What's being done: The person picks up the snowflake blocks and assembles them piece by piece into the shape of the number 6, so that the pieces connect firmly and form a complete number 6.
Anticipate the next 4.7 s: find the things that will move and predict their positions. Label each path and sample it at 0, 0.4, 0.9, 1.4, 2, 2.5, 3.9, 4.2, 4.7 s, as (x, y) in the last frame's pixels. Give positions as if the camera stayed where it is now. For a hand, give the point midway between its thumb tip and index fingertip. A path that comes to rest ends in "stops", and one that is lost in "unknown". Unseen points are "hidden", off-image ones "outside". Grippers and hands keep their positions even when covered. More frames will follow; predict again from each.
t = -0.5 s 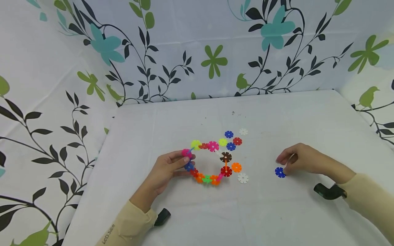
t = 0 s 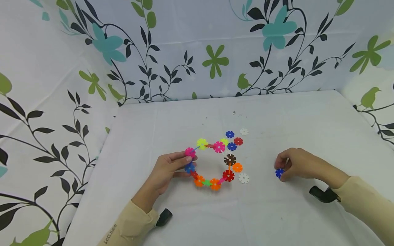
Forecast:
multicolored snowflake block ring: (210, 164) (213, 167) (213, 162) (213, 159) (218, 160) stops
blue snowflake block: (280, 174) (271, 173) (249, 156) (226, 142) (214, 135) (215, 136) (210, 142) stops
left hand: (190, 157) (192, 157) (194, 154) (195, 151) (200, 149) (198, 148) (202, 150) stops
right hand: (275, 175) (266, 171) (248, 154) (227, 140) (212, 131) (211, 132) (204, 139) (205, 140) (206, 144)

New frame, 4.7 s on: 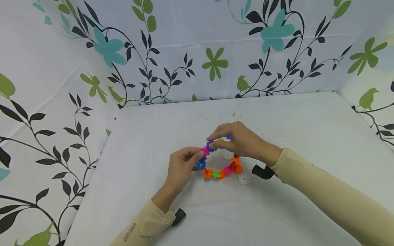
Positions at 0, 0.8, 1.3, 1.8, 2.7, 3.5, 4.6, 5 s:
multicolored snowflake block ring: (219, 159) (215, 158) (209, 154) (207, 158) (204, 165) (206, 157) (210, 157) (211, 155)
blue snowflake block: (211, 146) (200, 143) (192, 141) (190, 144) (186, 148) hidden (197, 142) (201, 143)
red snowflake block: (238, 143) (238, 143) (238, 143) (238, 143) (238, 143) (237, 145) (207, 130) (205, 134)
left hand: (202, 153) (195, 151) (189, 149) (186, 149) (183, 148) (188, 141) (195, 143) (198, 144)
right hand: (206, 145) (220, 114) (252, 92) (250, 105) (236, 138) (234, 142) (208, 127) (205, 132)

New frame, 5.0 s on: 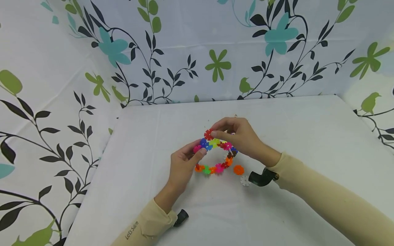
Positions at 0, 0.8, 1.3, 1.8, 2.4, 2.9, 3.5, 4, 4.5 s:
blue snowflake block: (204, 143) (206, 144) (206, 145) (204, 147) (205, 149) (200, 150) (196, 152) stops
red snowflake block: (209, 135) (208, 137) (207, 138) (205, 140) (205, 142) (200, 143) (196, 144) stops
left hand: (201, 145) (202, 145) (202, 145) (197, 142) (200, 145) (198, 143) (194, 145) stops
right hand: (208, 132) (207, 137) (207, 137) (206, 137) (205, 140) (209, 132) (241, 105) (253, 103) (256, 113)

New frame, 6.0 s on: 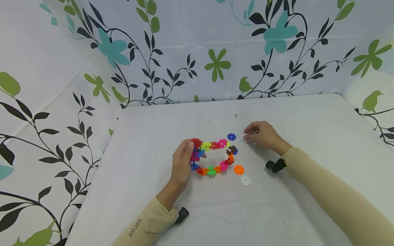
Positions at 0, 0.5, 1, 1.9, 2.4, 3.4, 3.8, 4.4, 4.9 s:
white snowflake block: (244, 138) (229, 128) (216, 131) (205, 134) (202, 136) stops
right hand: (241, 135) (227, 126) (215, 129) (204, 132) (202, 133) (201, 134) (198, 135) stops

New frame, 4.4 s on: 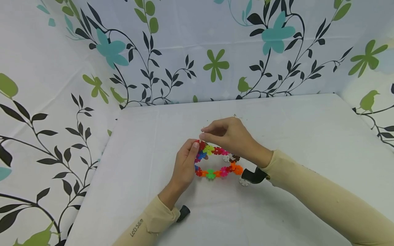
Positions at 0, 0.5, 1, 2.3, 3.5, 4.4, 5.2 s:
multicolored snowflake block ring: (215, 162) (216, 162) (215, 162) (210, 163) (208, 162) (211, 162) (212, 174)
blue snowflake block: (200, 155) (201, 156) (197, 156) (191, 159) (191, 159) (192, 157) hidden
red snowflake block: (201, 146) (201, 147) (199, 146) (190, 151) (192, 151) (193, 148) (199, 151)
white snowflake block: (201, 137) (201, 139) (201, 139) (186, 144) (189, 143) (189, 137) (199, 141)
blue snowflake block: (230, 137) (230, 137) (230, 137) (230, 137) (231, 137) (224, 127) (206, 133)
left hand: (199, 144) (199, 145) (198, 140) (191, 143) (191, 143) (193, 136) (201, 143)
right hand: (198, 136) (197, 138) (200, 130) (232, 117) (229, 136) (224, 125) (206, 130)

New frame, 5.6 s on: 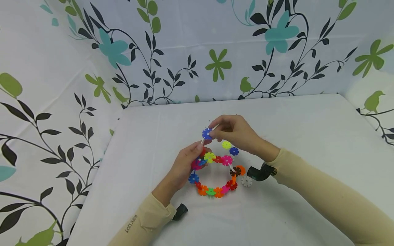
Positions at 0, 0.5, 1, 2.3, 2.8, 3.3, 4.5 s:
red snowflake block: (203, 152) hidden hidden (196, 158) stops
white snowflake block: (203, 142) (203, 142) (204, 142) (195, 148) stops
blue snowflake block: (207, 134) (206, 135) (205, 137) (195, 140) stops
yellow snowflake block: (227, 145) (227, 145) (227, 145) (227, 145) (227, 145) (227, 145) (221, 139)
left hand: (204, 143) (206, 144) (207, 144) (194, 143) stops
right hand: (207, 132) (204, 132) (203, 134) (222, 110) (233, 109) (227, 135) (217, 137)

